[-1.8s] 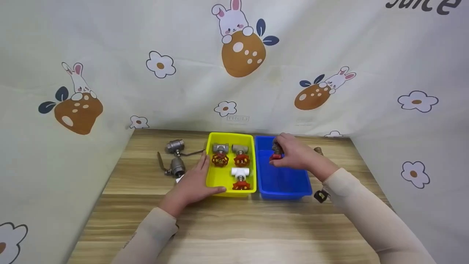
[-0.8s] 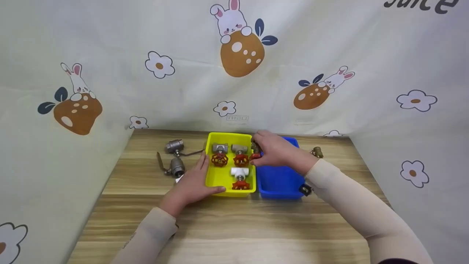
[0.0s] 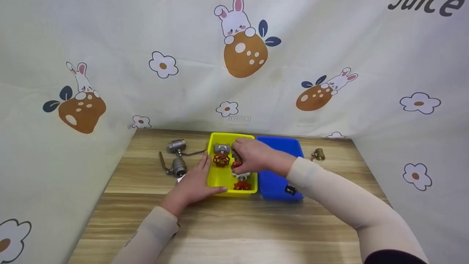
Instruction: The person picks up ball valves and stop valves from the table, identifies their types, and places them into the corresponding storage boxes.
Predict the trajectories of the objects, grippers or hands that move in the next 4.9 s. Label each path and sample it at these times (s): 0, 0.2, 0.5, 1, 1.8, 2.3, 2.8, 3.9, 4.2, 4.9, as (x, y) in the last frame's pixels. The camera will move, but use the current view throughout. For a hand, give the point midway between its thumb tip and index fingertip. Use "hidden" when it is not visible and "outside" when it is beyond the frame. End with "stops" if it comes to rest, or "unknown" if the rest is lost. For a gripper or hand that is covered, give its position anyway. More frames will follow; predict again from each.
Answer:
small brass stop valve with red handwheel: (237, 159) (232, 159) (227, 160) (222, 164) (219, 168) (224, 176) (224, 180) (224, 181) (224, 181) (221, 178)
right hand: (230, 166) (226, 165) (221, 166) (216, 167) (215, 174) (217, 179) (216, 180) (215, 183) (215, 183) (221, 170)

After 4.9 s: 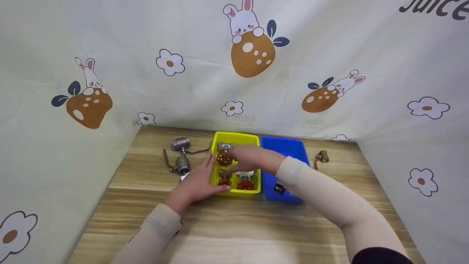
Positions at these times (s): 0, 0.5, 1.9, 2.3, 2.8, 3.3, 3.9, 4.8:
right hand: (224, 169) (262, 147) (323, 144) (325, 146) (320, 150) (317, 152) (314, 158) (318, 165)

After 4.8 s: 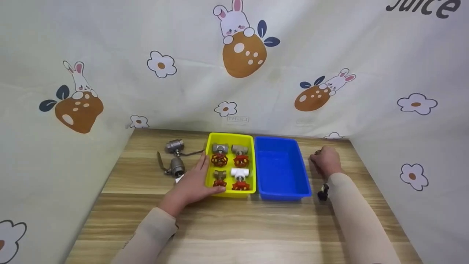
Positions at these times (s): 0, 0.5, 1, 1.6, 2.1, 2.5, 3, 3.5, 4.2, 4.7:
brass ball valve with red lever: (318, 153) (319, 151) (318, 146) (310, 142) (304, 141) (299, 140) (293, 140) (288, 141) (280, 142) (274, 144)
right hand: (312, 163) (314, 155) (310, 151) (302, 145) (296, 144) (290, 145) (285, 146) (280, 147) (272, 149) (266, 150)

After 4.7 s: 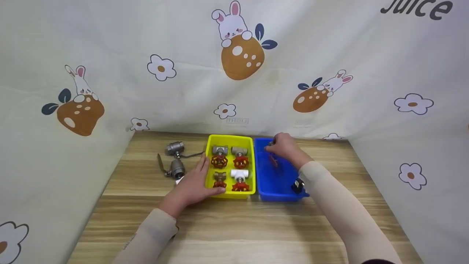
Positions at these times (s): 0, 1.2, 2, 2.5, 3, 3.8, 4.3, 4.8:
brass ball valve with red lever: (273, 144) (267, 150) (264, 154) stops
right hand: (266, 151) (263, 153) (261, 153) (260, 153) (261, 154) (261, 155) (263, 156) (280, 149)

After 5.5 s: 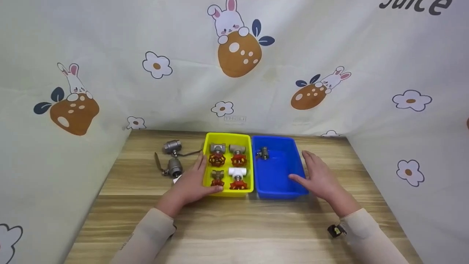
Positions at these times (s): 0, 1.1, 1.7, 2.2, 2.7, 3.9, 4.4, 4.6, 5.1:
steel ball valve with long lever: (174, 168) (174, 168) (174, 168) (174, 168) (178, 162) (179, 163) (179, 163) (180, 162) (180, 158)
right hand: (294, 166) (291, 175) stops

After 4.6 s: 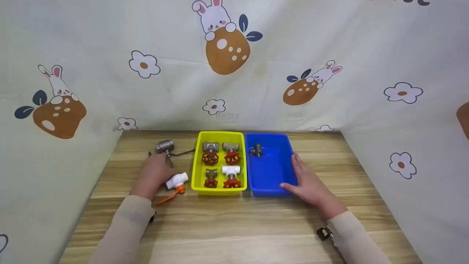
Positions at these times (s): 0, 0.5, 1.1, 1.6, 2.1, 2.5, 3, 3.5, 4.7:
steel ball valve with long lever: (169, 163) (168, 159) (178, 154) (190, 153) (212, 153) (227, 155) (244, 158) (261, 160) (277, 160)
left hand: (172, 170) (170, 167) (178, 159) (190, 156) (211, 158) (228, 160) (243, 161) (260, 163) (273, 166)

